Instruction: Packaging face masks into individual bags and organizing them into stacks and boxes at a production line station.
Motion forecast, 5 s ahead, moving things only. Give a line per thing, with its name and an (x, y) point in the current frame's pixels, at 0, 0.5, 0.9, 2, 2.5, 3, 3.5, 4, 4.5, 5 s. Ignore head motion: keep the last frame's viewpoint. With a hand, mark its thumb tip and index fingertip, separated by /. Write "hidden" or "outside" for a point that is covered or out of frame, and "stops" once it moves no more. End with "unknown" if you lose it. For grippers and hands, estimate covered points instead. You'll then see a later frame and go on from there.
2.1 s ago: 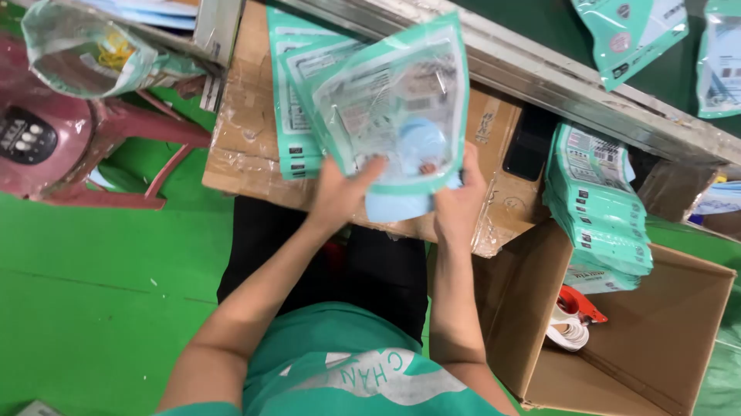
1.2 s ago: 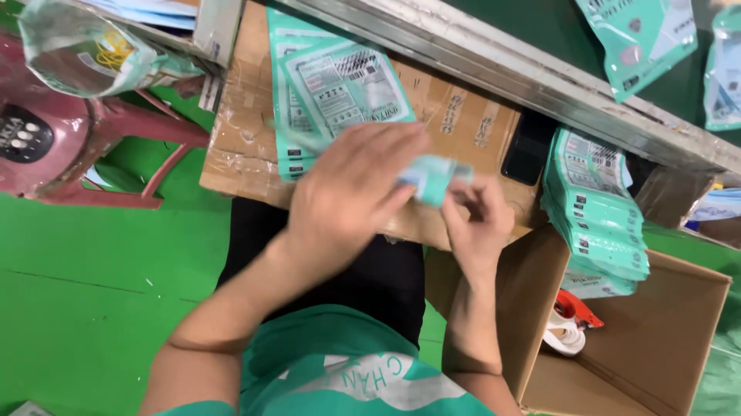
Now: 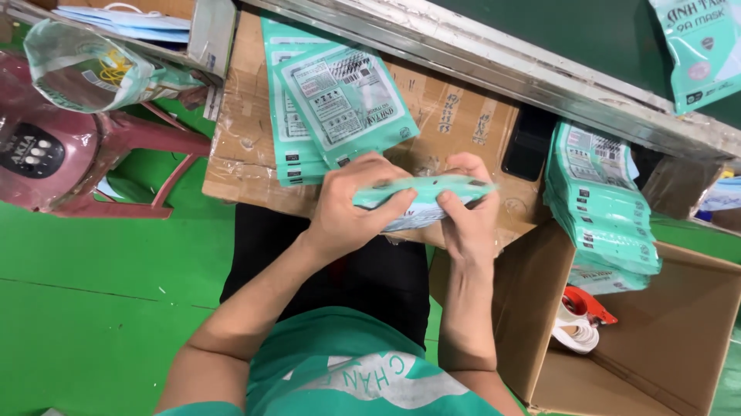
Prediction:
teal mask bag: (419, 200) (654, 28) (660, 33) stops
teal mask bag: (347, 102) (347, 102) (347, 102) (347, 102) (360, 94) (390, 114) (414, 115) (441, 116) (524, 185) (513, 216)
bunch of blue face masks: (417, 211) (641, 30) hidden hidden hidden hidden hidden hidden hidden hidden
bunch of blue face masks: hidden hidden (477, 56) (471, 186) (435, 158) (401, 181) (433, 171) (461, 128) (462, 169) (464, 229)
left hand: (412, 199)/(410, 190) outside (479, 94)/(485, 79) (446, 194)/(441, 148) (368, 141)/(376, 128) (386, 142)/(388, 132) (409, 176)/(406, 155) (426, 214)/(428, 197) (418, 201)/(427, 186) (388, 187)/(387, 177)
right hand: (439, 192)/(453, 163) (566, 110)/(636, 81) (502, 162)/(558, 126) (473, 203)/(491, 182) (456, 159)/(461, 136) (415, 168)/(424, 162) (445, 163)/(458, 155) (445, 180)/(435, 166) (434, 203)/(443, 189) (500, 182)/(502, 186)

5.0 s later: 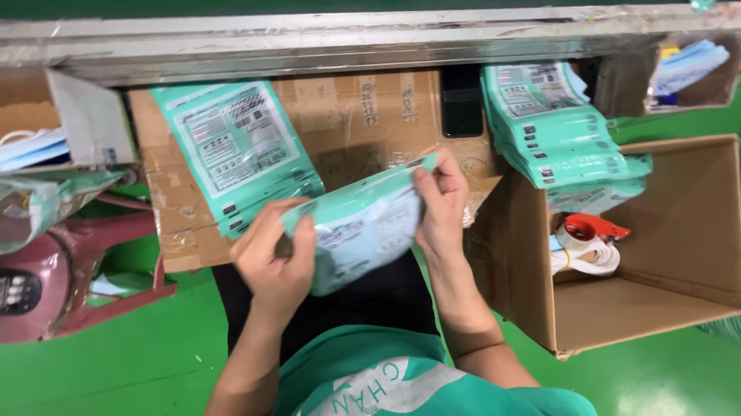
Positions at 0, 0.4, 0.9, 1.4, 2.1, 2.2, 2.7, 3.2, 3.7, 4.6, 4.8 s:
teal mask bag: (361, 225) (361, 224) (345, 244) (321, 254) (339, 189) (397, 85) (537, 16) stops
bunch of blue face masks: (368, 237) (362, 236) (344, 255) (342, 230) (339, 203) (399, 105) (536, 6) stops
left hand: (306, 215)/(302, 206) (326, 218)/(328, 208) (336, 239)/(330, 225) (354, 244)/(346, 237) (273, 201)/(263, 172) (238, 184)/(222, 157) (238, 186)/(189, 159) (207, 174)/(186, 154) (197, 173)/(187, 157) (181, 5)/outside outside
right hand: (417, 170)/(422, 173) (407, 185)/(409, 184) (367, 227)/(374, 219) (378, 233)/(372, 225) (391, 184)/(390, 172) (414, 136)/(415, 113) (300, 182)/(313, 142) (331, 159)/(328, 138) (347, 154)/(324, 138) stops

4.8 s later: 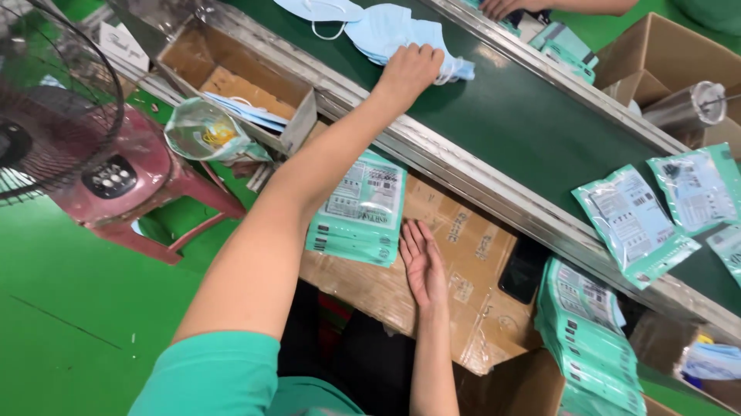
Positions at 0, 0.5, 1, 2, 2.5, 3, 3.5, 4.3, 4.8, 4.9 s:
teal mask bag: (365, 196) (365, 196) (365, 196) (375, 191) (380, 205) (430, 213) (433, 217) (430, 262) (429, 281) (428, 282)
bunch of blue face masks: (408, 40) (519, 296) (478, 280) (472, 257) (399, 270) (436, 266) (457, 226) (430, 272) (425, 293) (425, 294)
left hand: (422, 69)/(429, 57) (477, 301)/(507, 257) (458, 302)/(467, 239) (370, 230)/(374, 227) (380, 237)/(382, 228) (387, 235)/(365, 204) (415, 267)/(415, 254) (404, 242)/(403, 231) (406, 254)/(405, 249) (412, 260)/(411, 253)
right hand: (430, 240)/(419, 221) (495, 300)/(517, 285) (451, 288)/(516, 262) (499, 268)/(506, 252) (415, 263)/(420, 258) (451, 257)/(457, 246) (435, 272)/(430, 264) (487, 273)/(495, 264) (470, 273)/(472, 278) (465, 274)/(467, 277)

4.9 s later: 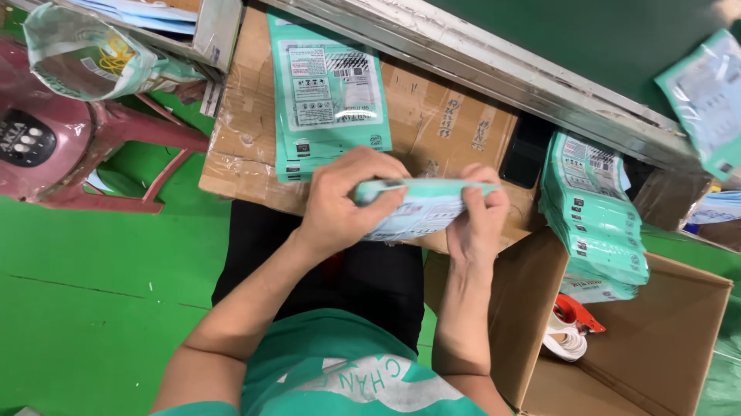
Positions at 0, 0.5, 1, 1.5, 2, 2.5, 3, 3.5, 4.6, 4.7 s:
teal mask bag: (419, 208) (449, 178) outside hidden hidden hidden hidden hidden (681, 26) (681, 26)
teal mask bag: (330, 88) (330, 88) (330, 88) (330, 88) (330, 88) (330, 88) (330, 88) (342, 92) (407, 109) (406, 126)
bunch of blue face masks: (417, 217) (437, 191) outside hidden hidden hidden hidden hidden hidden hidden
bunch of blue face masks: hidden hidden outside (512, 196) (465, 189) (492, 215) (468, 192) (484, 175) (422, 184) (424, 186)
left hand: (397, 185)/(395, 177) (435, 170)/(435, 145) outside (464, 215)/(486, 137) (445, 211)/(453, 139) (457, 218)/(471, 163) (444, 198)/(446, 155) (352, 141)/(360, 132) (380, 184)/(353, 159) (377, 181)/(364, 157)
right hand: (462, 187)/(463, 189) (462, 163)/(469, 159) (503, 120)/(522, 94) (480, 195)/(517, 166) (452, 203)/(511, 164) (457, 212)/(534, 173) (459, 207)/(475, 182) (494, 192)/(505, 179) (439, 172)/(442, 173) (440, 174)/(445, 168)

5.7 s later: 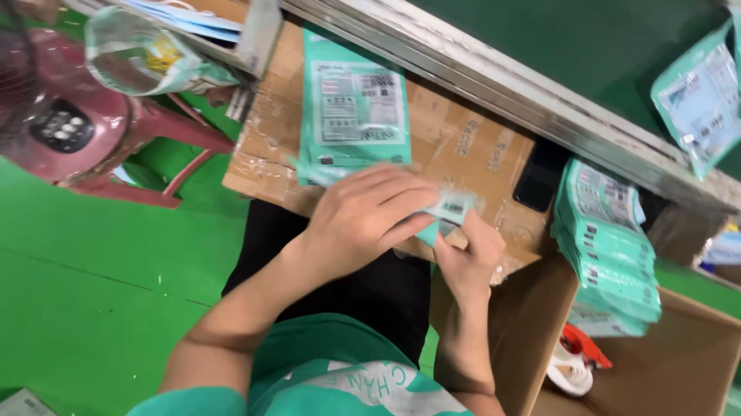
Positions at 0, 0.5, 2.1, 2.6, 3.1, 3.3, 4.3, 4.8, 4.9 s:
teal mask bag: (405, 199) (438, 219) (426, 223) (447, 161) (562, 51) stops
stack of empty teal bags: (353, 110) (353, 110) (353, 110) (353, 110) (370, 122) (378, 120) (364, 114) (362, 121) (362, 124)
bunch of blue face masks: (446, 211) (447, 222) (451, 211) (464, 160) (629, 39) stops
left hand: (427, 212)/(431, 188) (393, 208)/(386, 202) (421, 234)/(417, 227) (368, 176)/(370, 146) (332, 109)/(311, 76) (360, 114)/(335, 83) (325, 122)/(308, 84) (319, 119)/(308, 89) (319, 117)/(306, 86)
right hand: (426, 218)/(449, 201) (502, 204)/(502, 208) unknown

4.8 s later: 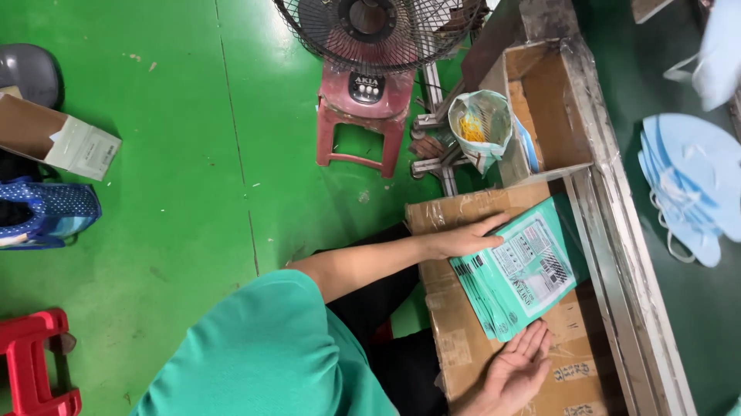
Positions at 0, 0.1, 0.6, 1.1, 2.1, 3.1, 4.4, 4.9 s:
stack of empty teal bags: (518, 270) (519, 273) (566, 255) stops
bunch of blue face masks: (692, 183) (692, 183) (692, 183) (669, 326) (535, 381) (558, 405) (561, 408) (574, 395)
left hand: (502, 241)/(510, 217) (505, 240)/(516, 217) (679, 229)/outside (642, 344)/(675, 360) (519, 375)/(551, 366) (560, 410)/(567, 395) (568, 357)/(569, 360) (548, 369)/(591, 382)
right hand: (553, 360)/(549, 330) (548, 363)/(547, 333) (555, 338)/(553, 305) (589, 401)/outside (526, 383)/(588, 412) outside outside outside

